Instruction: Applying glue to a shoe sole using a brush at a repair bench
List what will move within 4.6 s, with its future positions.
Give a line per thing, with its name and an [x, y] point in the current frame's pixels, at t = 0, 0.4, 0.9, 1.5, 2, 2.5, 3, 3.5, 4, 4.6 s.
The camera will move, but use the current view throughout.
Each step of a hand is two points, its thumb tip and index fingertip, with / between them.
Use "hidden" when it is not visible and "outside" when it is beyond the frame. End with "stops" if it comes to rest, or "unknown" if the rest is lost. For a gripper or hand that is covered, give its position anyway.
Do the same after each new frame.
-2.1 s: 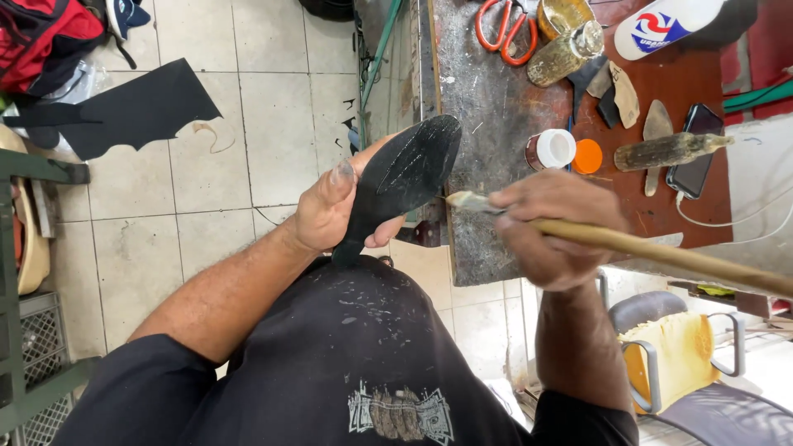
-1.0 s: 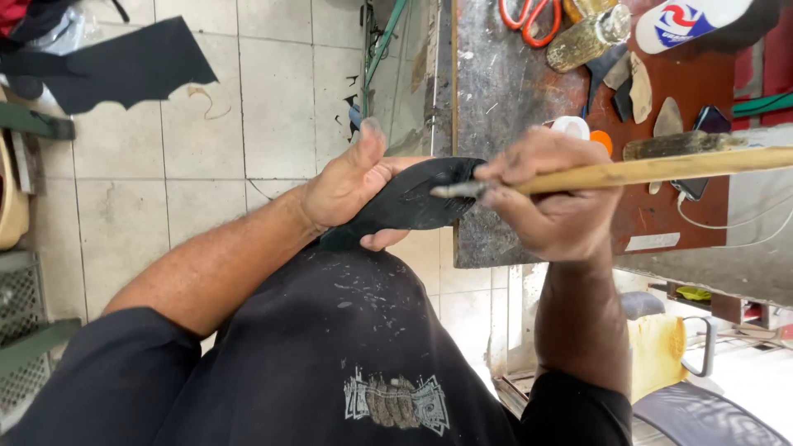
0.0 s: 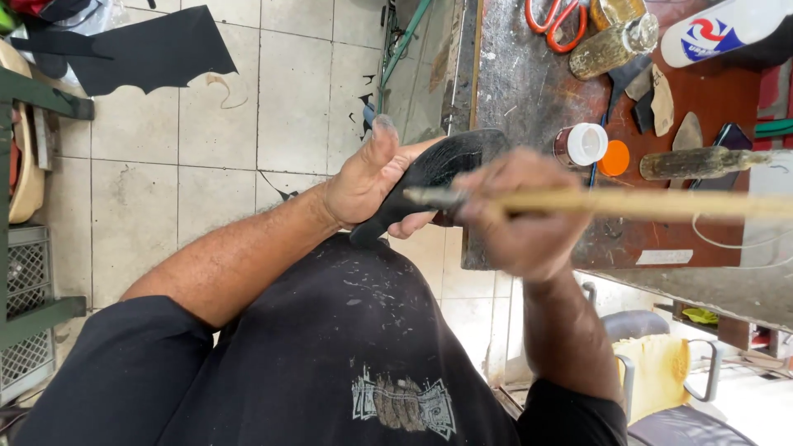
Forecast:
black shoe sole: [426, 177] [430, 179] [426, 150] [417, 133] [421, 124] [422, 142] [435, 168] [423, 150] [415, 241] [400, 199]
long wooden glue brush: [607, 201] [665, 163] [632, 224] [635, 222] [581, 244] [673, 177] [700, 144] [682, 168] [768, 203] [753, 187]
left hand: [373, 114]/[472, 173] [377, 147]/[468, 177] [378, 111]/[465, 138] [354, 112]/[449, 133] [366, 113]/[457, 126] [336, 102]/[451, 126] [367, 138]/[466, 126] [354, 120]/[450, 122] [389, 282]/[422, 255] [379, 227]/[393, 223]
right hand: [467, 194]/[478, 209] [579, 108]/[602, 116] [525, 186]/[539, 185] [518, 192]/[522, 196] [489, 171]/[498, 172] [567, 112]/[600, 133] [598, 76]/[613, 88] [588, 102]/[600, 113] [658, 158]/[660, 150] [642, 152]/[654, 152]

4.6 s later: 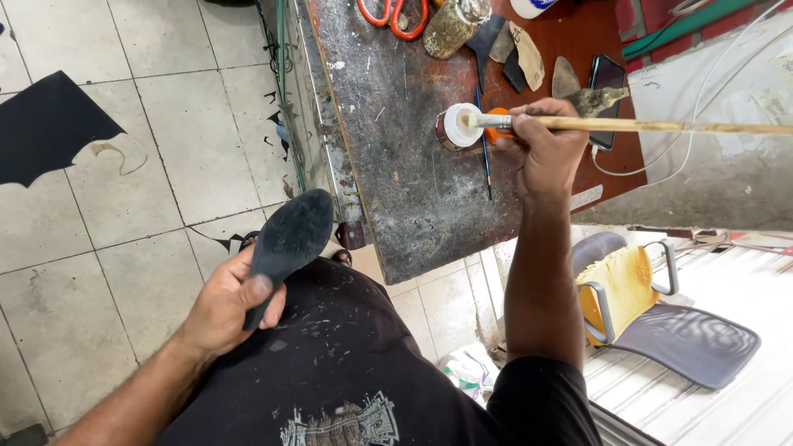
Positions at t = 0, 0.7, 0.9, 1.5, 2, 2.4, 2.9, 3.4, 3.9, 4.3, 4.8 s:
black shoe sole: [287, 244] [334, 190] [331, 206] [312, 173] [301, 167] [301, 163] [301, 182] [352, 215] [341, 193] [309, 210] [289, 283]
long wooden glue brush: [619, 125] [499, 261] [494, 199] [508, 240] [515, 249] [501, 280] [497, 279] [563, 148] [619, 109] [623, 126] [594, 184]
left hand: [269, 285]/[293, 269] [265, 181]/[355, 220] [267, 193]/[358, 225] [232, 182]/[322, 207] [211, 181]/[320, 200] [212, 186]/[323, 170] [221, 196]/[331, 181] [293, 199]/[372, 202] [305, 214]/[298, 178] [268, 190]/[282, 160] [258, 269]/[314, 235]
right hand: [518, 116]/[526, 114] [386, 222]/[389, 228] [390, 199]/[397, 204] [381, 233]/[398, 254] [394, 220]/[403, 244] [395, 218]/[400, 254] [374, 262]/[413, 283] [469, 81]/[476, 98] [495, 120]/[493, 114] [519, 116]/[529, 111] [563, 134]/[545, 145]

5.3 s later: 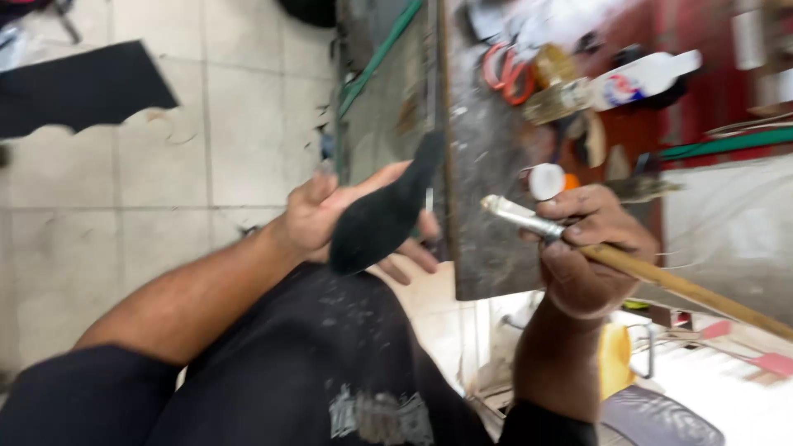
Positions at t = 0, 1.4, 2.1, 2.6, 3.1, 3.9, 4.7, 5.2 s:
black shoe sole: [387, 213] [415, 241] [427, 266] [447, 300] [411, 274] stops
long wooden glue brush: [632, 265] [569, 335] [619, 285] [652, 279] [590, 298] [571, 315] [582, 277] [569, 288]
left hand: [325, 177]/[429, 166] [377, 221]/[443, 193] [381, 265]/[454, 216] [401, 304]/[473, 251] [390, 223]/[439, 250] [387, 225]/[440, 252] stops
right hand: [552, 246]/[571, 236] [472, 253]/[476, 293] [541, 226]/[554, 239] [583, 223]/[593, 239] [498, 265]/[509, 267] [484, 271]/[486, 274] [493, 243]/[503, 248] [479, 251]/[485, 262]

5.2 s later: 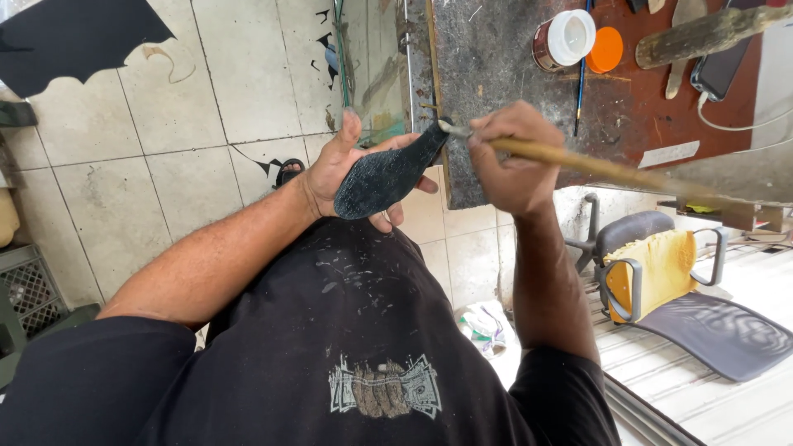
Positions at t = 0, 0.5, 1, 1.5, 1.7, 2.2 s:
black shoe sole: [389, 175] [390, 174] [402, 175] [366, 160] [356, 150] [329, 145]
long wooden glue brush: [595, 166] [580, 248] [596, 221] [661, 105] [614, 157] [547, 146]
left hand: [345, 112]/[425, 142] [348, 108]/[429, 141] [403, 169]/[437, 148] [314, 117]/[408, 110] [271, 81]/[397, 92] [252, 76]/[374, 84]
right hand: [475, 133]/[482, 145] [444, 200]/[456, 218] [473, 185]/[485, 191] [586, 93]/[561, 120] [590, 139]/[551, 122] [415, 78]/[407, 103]

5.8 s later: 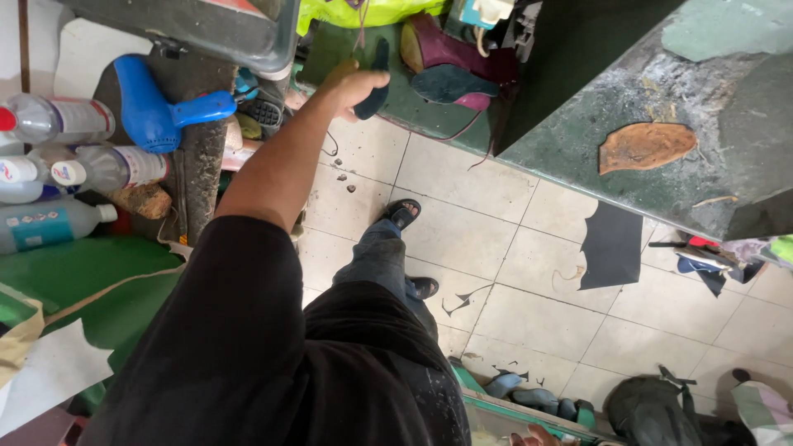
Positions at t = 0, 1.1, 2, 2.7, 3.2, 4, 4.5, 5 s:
left hand: [386, 77]/[367, 76] [475, 341]/[491, 312] outside outside outside outside outside outside
right hand: [513, 416]/[526, 404] outside outside outside outside outside outside outside

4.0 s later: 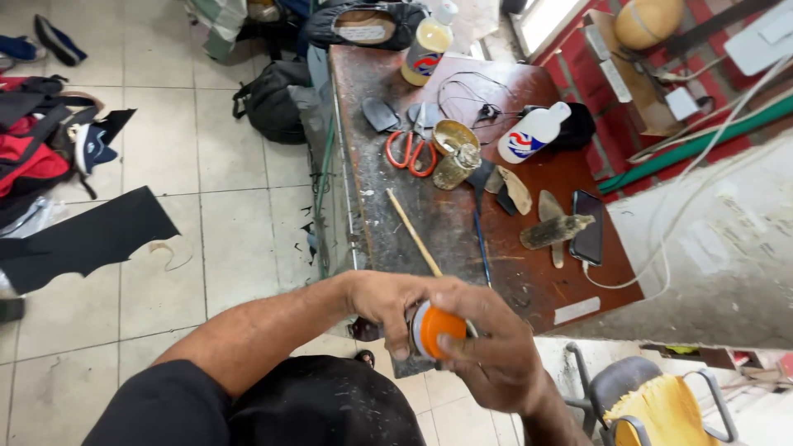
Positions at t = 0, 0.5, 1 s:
small white-rimmed glue jar: [423, 328] [433, 278] [457, 244]
orange jar lid: [441, 331] [447, 276] [479, 237]
left hand: [404, 361]/[476, 335] [449, 298]/[444, 253] [460, 259]/[466, 220]
right hand: [438, 347]/[440, 340] [444, 292]/[453, 278] [637, 274]/[655, 262]

